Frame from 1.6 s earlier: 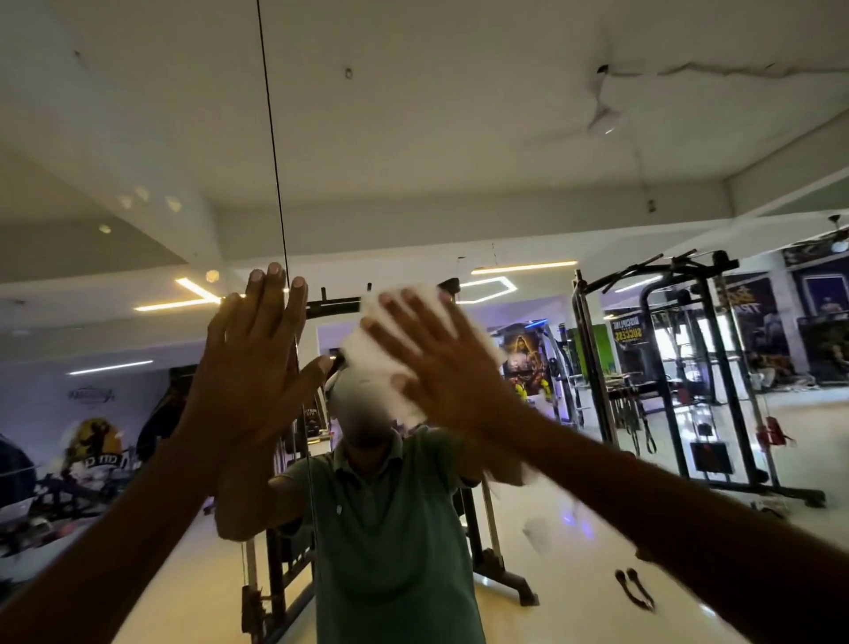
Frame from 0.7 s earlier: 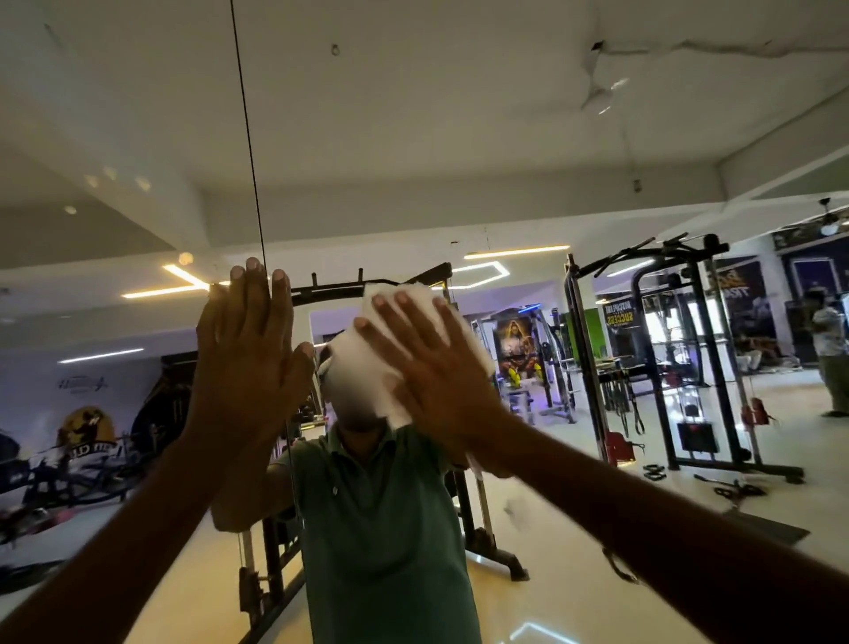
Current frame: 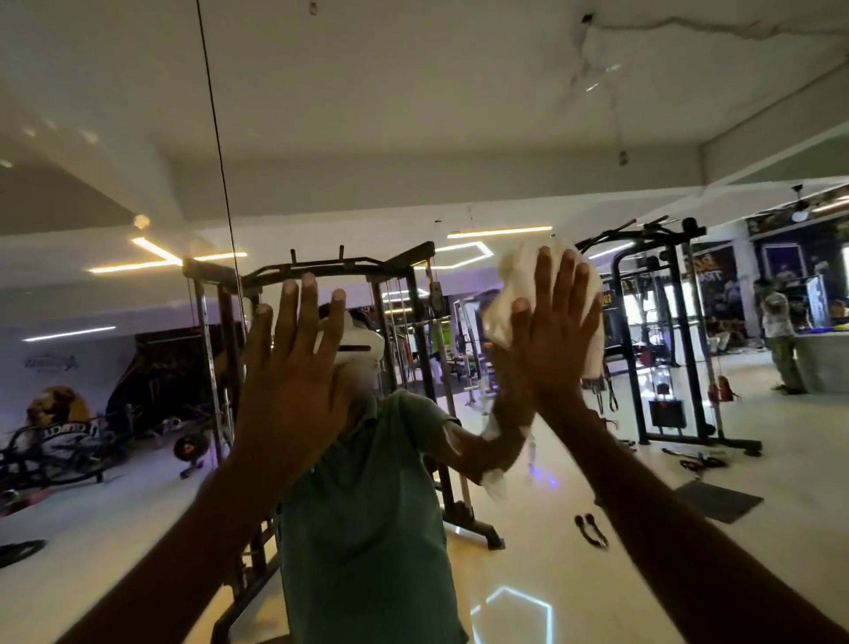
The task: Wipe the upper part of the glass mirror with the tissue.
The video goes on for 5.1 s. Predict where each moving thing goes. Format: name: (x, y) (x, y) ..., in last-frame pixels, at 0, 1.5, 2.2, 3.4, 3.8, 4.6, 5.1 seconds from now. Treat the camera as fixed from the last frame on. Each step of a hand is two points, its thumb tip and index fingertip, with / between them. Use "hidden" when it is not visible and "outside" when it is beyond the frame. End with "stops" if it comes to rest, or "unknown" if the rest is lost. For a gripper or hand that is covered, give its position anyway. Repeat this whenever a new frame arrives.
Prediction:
folded white tissue: (547, 308) (578, 376) (431, 457) (391, 109) (483, 67) (541, 144) (596, 122)
left hand: (356, 354)/(332, 293) (397, 386)/(383, 325) (362, 373)/(352, 315) (297, 146)/(264, 71) (298, 143)/(265, 69) (404, 175)/(374, 101) (404, 178)/(374, 104)
right hand: (527, 286)/(557, 253) (556, 358)/(598, 332) (387, 487)/(401, 415) (351, 119)/(357, 57) (447, 48)/(479, 25) (512, 148)/(517, 100) (566, 112)/(591, 69)

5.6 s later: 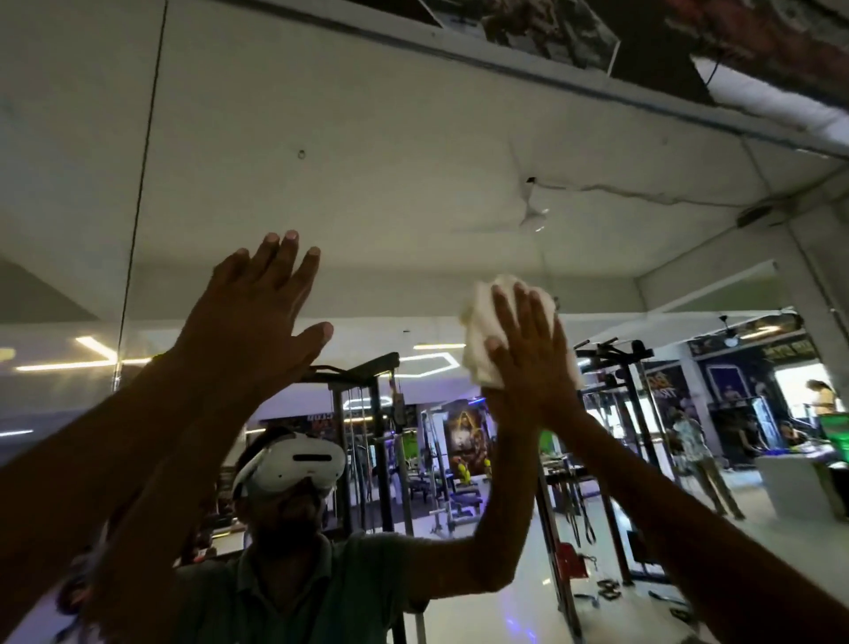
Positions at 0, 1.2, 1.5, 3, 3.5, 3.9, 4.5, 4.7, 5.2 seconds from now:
folded white tissue: (517, 335) (428, 192) (323, 175) (268, 201) (238, 171) (151, 569) (154, 588) (174, 555) outside
left hand: (326, 323)/(310, 250) (236, 263)/(210, 188) (234, 266)/(210, 189) (88, 312)/(50, 268) (59, 347)/(42, 258) (49, 357)/(41, 276) (16, 473)/(7, 381) outside outside
right hand: (491, 331)/(502, 292) (395, 181)/(428, 154) (291, 176)/(295, 128) (223, 203)/(251, 155) (193, 169)/(217, 120) (69, 607)/(123, 491) (65, 631)/(132, 511) (90, 598)/(149, 484) outside

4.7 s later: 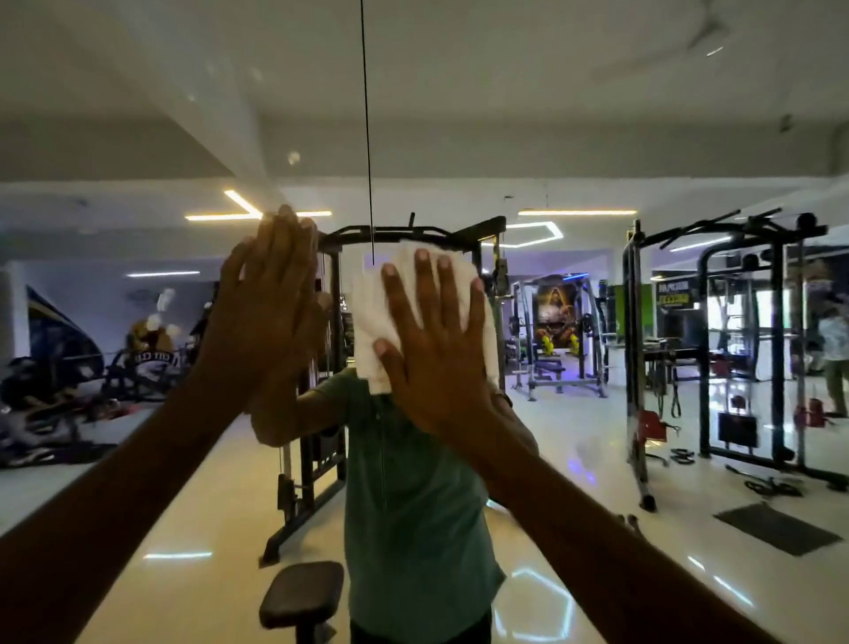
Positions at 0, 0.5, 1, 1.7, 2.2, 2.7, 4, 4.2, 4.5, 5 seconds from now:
folded white tissue: (422, 319) (421, 432) (404, 314) (430, 354) (432, 149) outside outside (209, 0) outside (300, 21)
left hand: (324, 291)/(305, 227) (324, 347)/(297, 277) (319, 346)/(300, 276) (321, 350)/(304, 277) (293, 155)/(277, 79) (221, 7)/outside (81, 26)/outside (58, 38)/outside (87, 71)/outside (59, 141)/(50, 72)
right hand: (375, 335)/(399, 269) (372, 453)/(395, 386) (359, 323)/(394, 262) (386, 372)/(417, 308) (383, 155)/(425, 97) outside outside (163, 12)/outside outside (246, 5)/outside

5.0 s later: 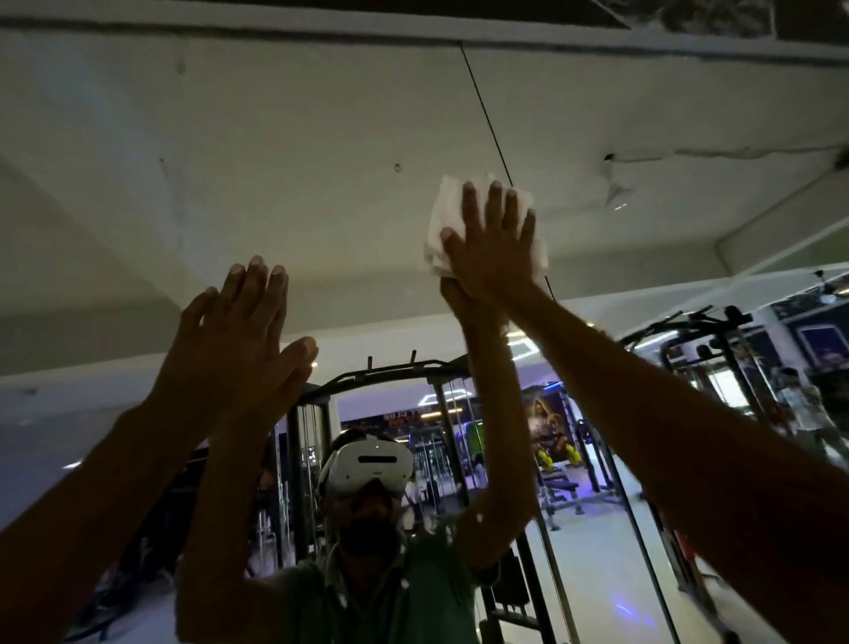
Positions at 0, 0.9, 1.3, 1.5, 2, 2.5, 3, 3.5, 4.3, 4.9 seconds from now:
folded white tissue: (486, 230) (531, 325) (485, 440) (521, 335) (494, 423) (472, 444) (506, 454) (458, 491) (339, 570) (323, 630)
left hand: (307, 346)/(276, 288) (319, 367)/(303, 311) (367, 400)/(333, 338) (366, 402)/(328, 339) (361, 406)/(327, 336) (343, 412)/(321, 339) (343, 413)/(319, 341) (271, 421)/(233, 352) (220, 493)/(205, 413) (181, 556)/(183, 463)
right hand: (450, 225)/(475, 184) (498, 333)/(505, 277) (448, 466)/(446, 389) (489, 350)/(496, 293) (454, 444)/(455, 371) (431, 465)/(443, 389) (468, 473)/(479, 399) (420, 510)/(424, 429) (290, 594)/(325, 497) outside/(291, 564)

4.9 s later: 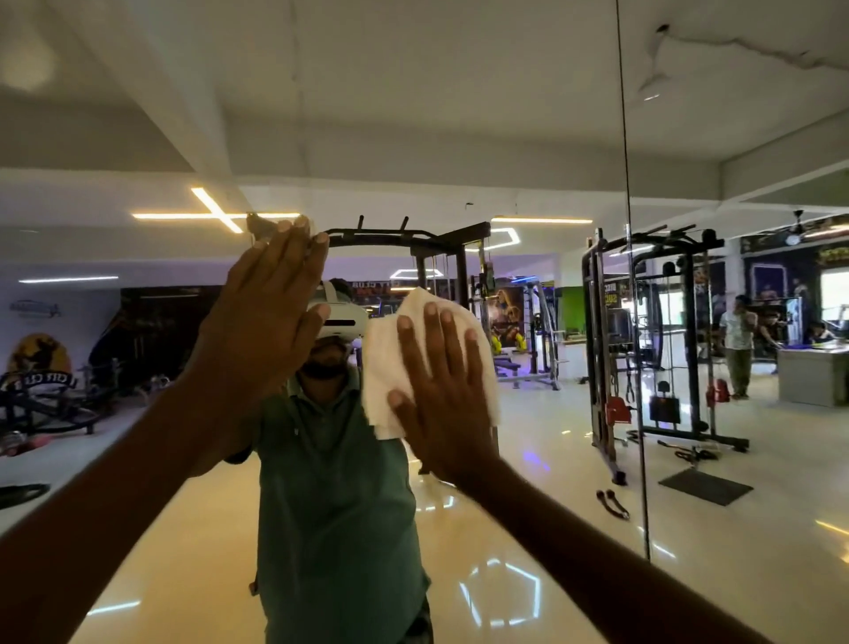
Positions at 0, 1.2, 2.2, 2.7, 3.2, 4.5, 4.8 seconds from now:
folded white tissue: (427, 367) (492, 319) (437, 373) (486, 343) (455, 352) (283, 260) (359, 159)
left hand: (329, 302)/(317, 237) (343, 315)/(316, 240) (335, 326)/(310, 248) (337, 324)/(310, 249) (322, 315)/(302, 246) (117, 254)/(100, 185) (107, 172)/(84, 104)
right hand: (386, 388)/(402, 325) (460, 335)/(478, 276) (400, 395)/(423, 329) (451, 327)/(506, 299) (415, 353)/(464, 306) (250, 282)/(238, 211) (315, 154)/(359, 97)

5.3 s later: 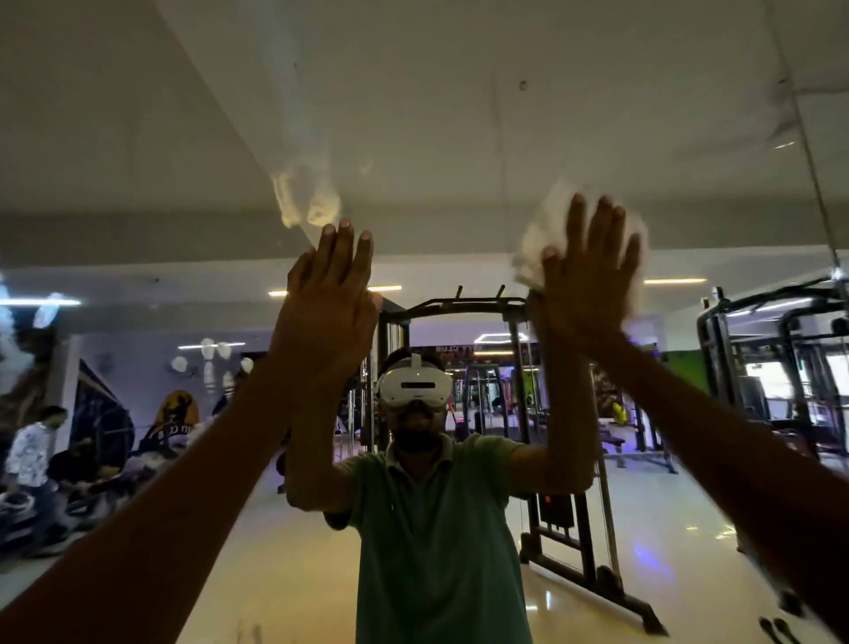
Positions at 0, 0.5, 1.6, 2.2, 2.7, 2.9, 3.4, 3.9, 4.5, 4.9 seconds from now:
folded white tissue: (581, 252) (582, 186) (658, 67) (656, 88) (480, 174) (564, 135) (408, 148) (323, 142) (257, 176) (204, 269)
left hand: (375, 295)/(361, 237) (375, 275)/(367, 218) (412, 151)/(391, 103) (410, 157)/(389, 100) (394, 188)/(374, 150) (332, 203)/(306, 155) (228, 249)/(204, 191) (209, 257)/(186, 188) (104, 227)/(92, 171) (108, 231)/(89, 168)
right hand: (552, 244)/(583, 197) (553, 175)/(582, 139) (638, 52)/(667, 37) (633, 85)/(659, 52) (454, 194)/(452, 137) (533, 129)/(562, 91) (371, 158)/(380, 108) (290, 147)/(287, 91) (221, 183)/(233, 125) (168, 290)/(179, 225)

